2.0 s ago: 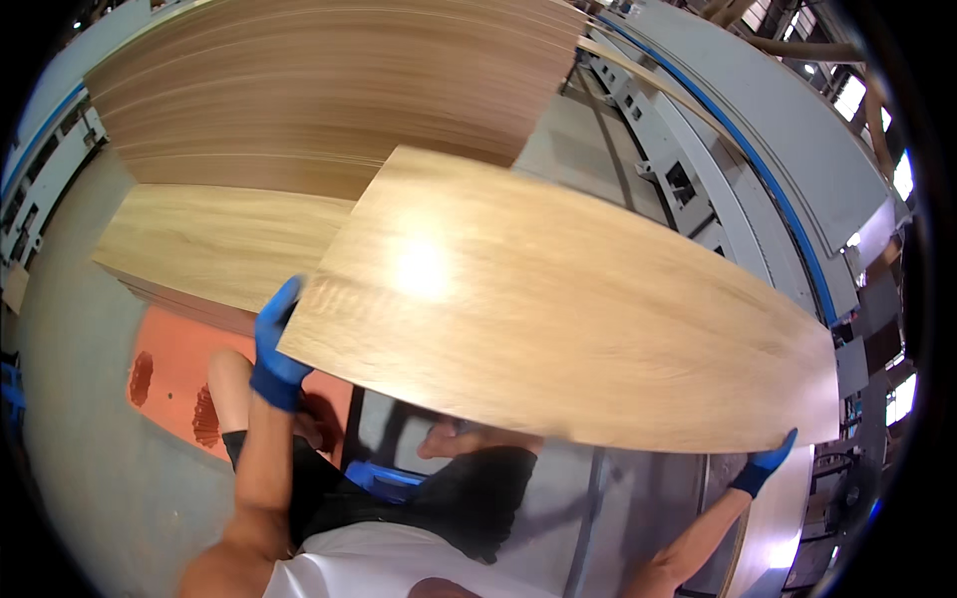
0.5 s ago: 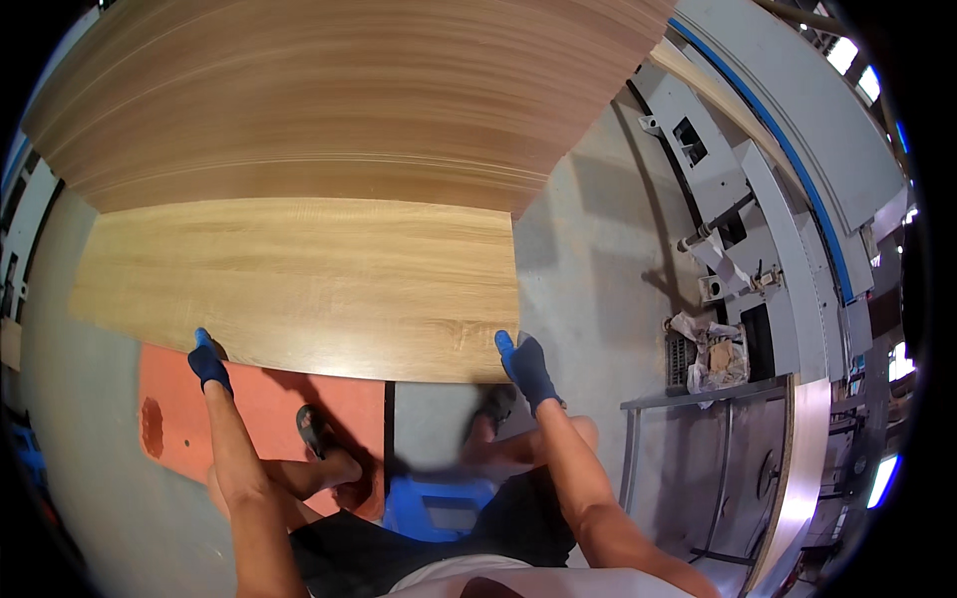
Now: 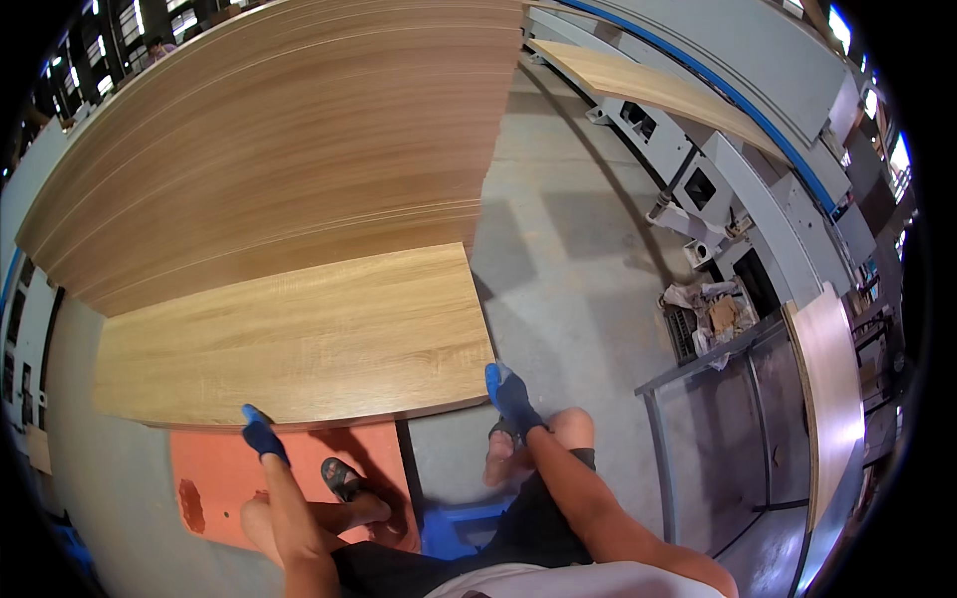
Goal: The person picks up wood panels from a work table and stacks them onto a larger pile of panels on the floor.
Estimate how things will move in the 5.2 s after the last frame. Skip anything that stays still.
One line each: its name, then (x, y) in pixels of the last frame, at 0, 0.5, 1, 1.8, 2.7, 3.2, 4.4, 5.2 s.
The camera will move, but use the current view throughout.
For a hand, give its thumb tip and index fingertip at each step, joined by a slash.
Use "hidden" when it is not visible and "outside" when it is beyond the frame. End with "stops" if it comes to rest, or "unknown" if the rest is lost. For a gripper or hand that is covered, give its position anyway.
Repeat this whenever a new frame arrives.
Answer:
light oak wood panel: (650, 84) (650, 84) (728, 178) (769, 262) (450, 370) (311, 360) (278, 344) (299, 352)
left hand: (246, 402)/(264, 419) (427, 437)/(431, 441) (492, 396)/(500, 405) (753, 343)/(748, 330) (227, 460)/(245, 446) (260, 411)/(275, 421) (175, 406)/(189, 414) (431, 397)/(445, 409)
right hand: (490, 367)/(496, 365) (592, 319)/(571, 308) (730, 203)/(715, 190) (817, 327)/(798, 307) (725, 334)/(714, 321) (547, 352)/(549, 343) (481, 356)/(492, 357) (488, 400)/(486, 398)

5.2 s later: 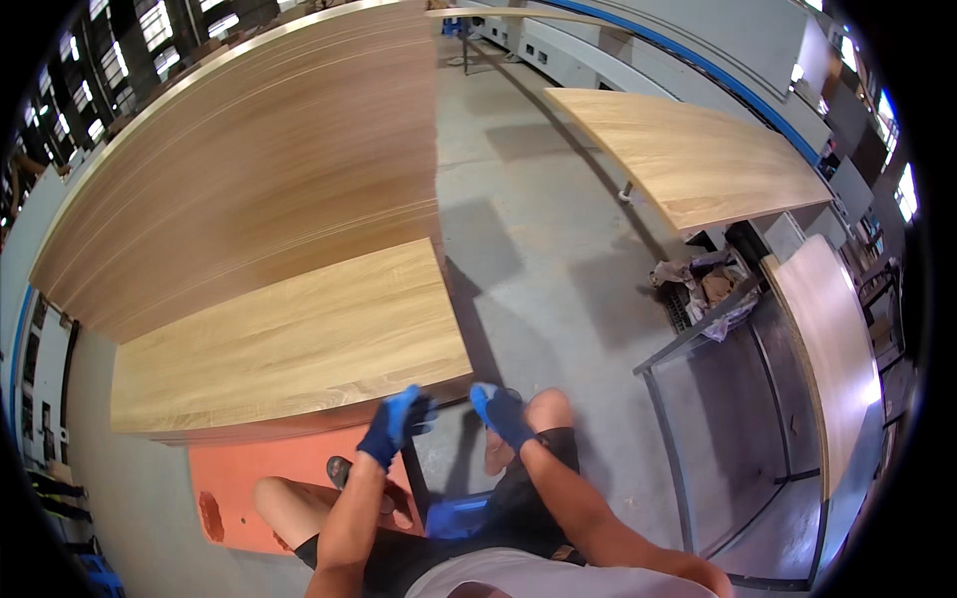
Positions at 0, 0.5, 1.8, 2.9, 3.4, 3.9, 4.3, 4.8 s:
light oak wood panel: (695, 154) (731, 209) (388, 351) (286, 344) stops
light oak wood panel: (523, 15) (523, 15) (523, 15) (523, 15) (523, 15) (523, 15) (746, 202) (614, 250)
left hand: (415, 386)/(431, 397) (728, 272)/(733, 275) (232, 430)/(249, 437) (205, 413)/(219, 424) (206, 413)/(224, 424) (433, 299)/(446, 301) (710, 246)/(716, 253) (405, 346)/(421, 325)
right hand: (476, 388)/(477, 387) (779, 298)/(756, 271) (629, 316)/(611, 311) (470, 345)/(480, 350) (468, 342)/(477, 353) (548, 362)/(530, 356) (787, 277)/(760, 253) (814, 276)/(800, 263)

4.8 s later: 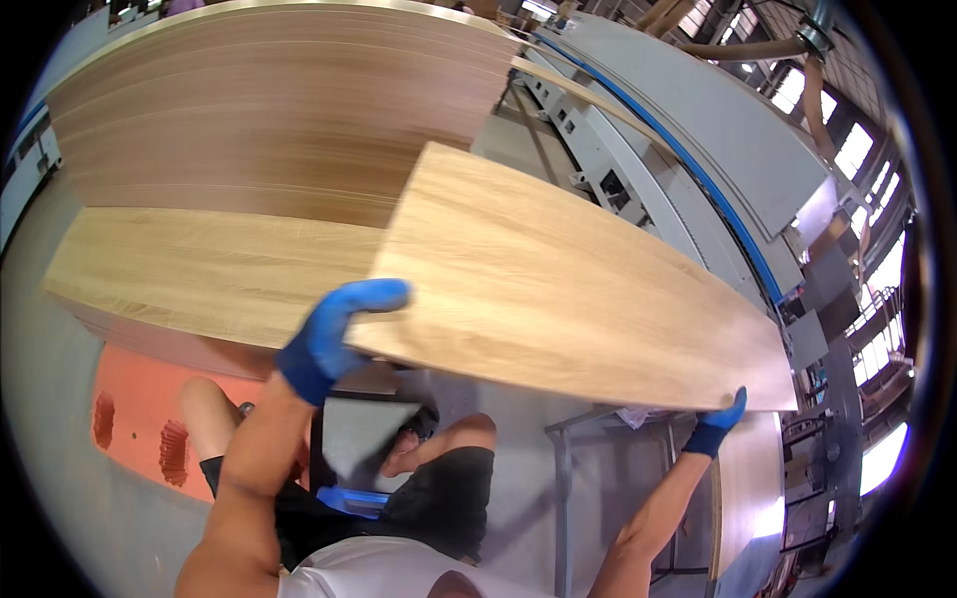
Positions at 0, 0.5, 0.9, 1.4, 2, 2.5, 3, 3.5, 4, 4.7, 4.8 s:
light oak wood panel: (583, 299) (381, 318) (282, 301) (258, 276) (248, 269) (248, 278) stops
light oak wood panel: (591, 97) (591, 97) (591, 97) (591, 97) (591, 97) (591, 97) (591, 97) (687, 304) (593, 302) (364, 331) (324, 314)
left hand: (394, 305)/(408, 296) (131, 368)/(148, 360) (185, 334)/(193, 349) (160, 318)/(172, 340) (153, 318)/(167, 340) (327, 364)/(332, 375) (491, 255)/(492, 279) (662, 334)/(667, 341) (438, 319)/(458, 331) (137, 356)/(149, 354) (139, 340)/(150, 348)
right hand: (746, 387)/(736, 374) (688, 376)/(681, 364) (420, 400)/(408, 404) (433, 344)/(435, 347) (412, 337)/(421, 341) (397, 404)/(392, 401) (444, 407)/(427, 396) (691, 407)/(670, 373) (746, 400)/(735, 384) (642, 382)/(634, 371) (560, 373)/(548, 366)

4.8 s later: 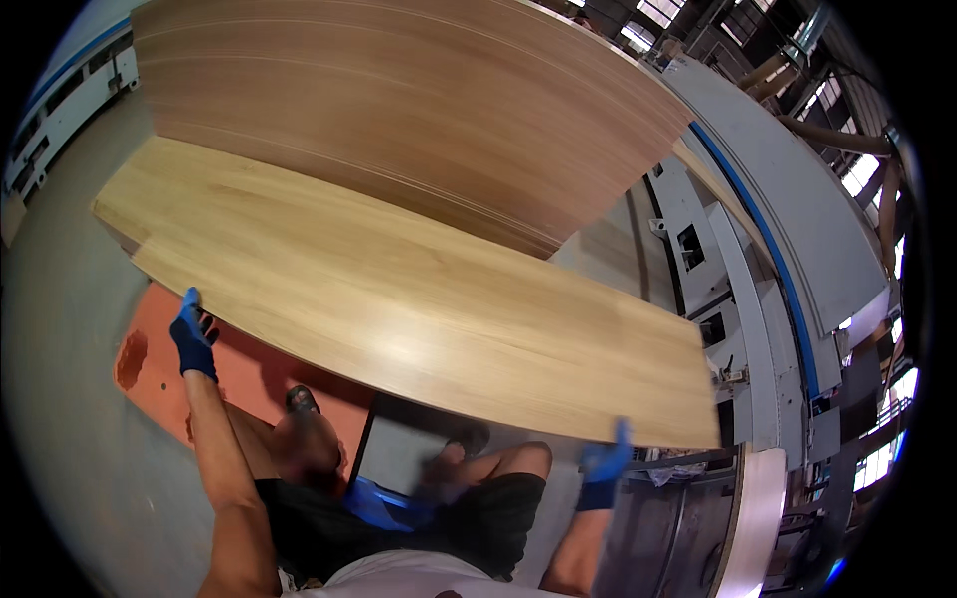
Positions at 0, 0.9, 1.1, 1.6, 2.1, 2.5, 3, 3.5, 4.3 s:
light oak wood panel: (426, 321) (335, 260) (336, 261) (335, 262) (339, 249) (323, 243) (323, 243) (323, 243) hidden
light oak wood panel: (715, 187) (715, 187) (715, 187) (715, 187) (715, 187) (715, 187) (747, 382) (569, 376) (342, 269)
left hand: (198, 291)/(208, 301) (212, 250)/(214, 277) (192, 243)/(197, 266) (191, 241)/(199, 260) (305, 299)/(308, 320) (609, 388)/(603, 404) (725, 419)/(716, 433) (257, 307)/(280, 299) (242, 286)/(242, 305)
right hand: (624, 424)/(614, 415) (542, 357)/(534, 368) (521, 351)/(513, 363) (510, 345)/(507, 360) (492, 361)/(494, 363) (513, 414)/(510, 408) (755, 479)/(744, 455) (764, 504)/(759, 488) (554, 412)/(547, 413)

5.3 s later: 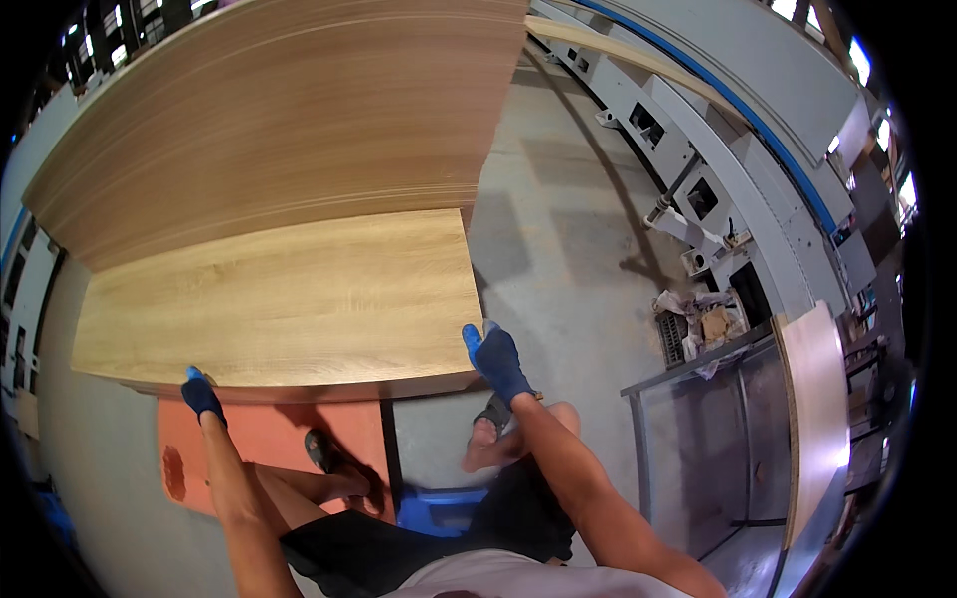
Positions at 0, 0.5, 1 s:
left hand: (185, 366)/(200, 381) (196, 359)/(208, 375) (237, 355)/(224, 355)
right hand: (466, 326)/(480, 327) (466, 319)/(469, 321) (476, 348)/(473, 343)

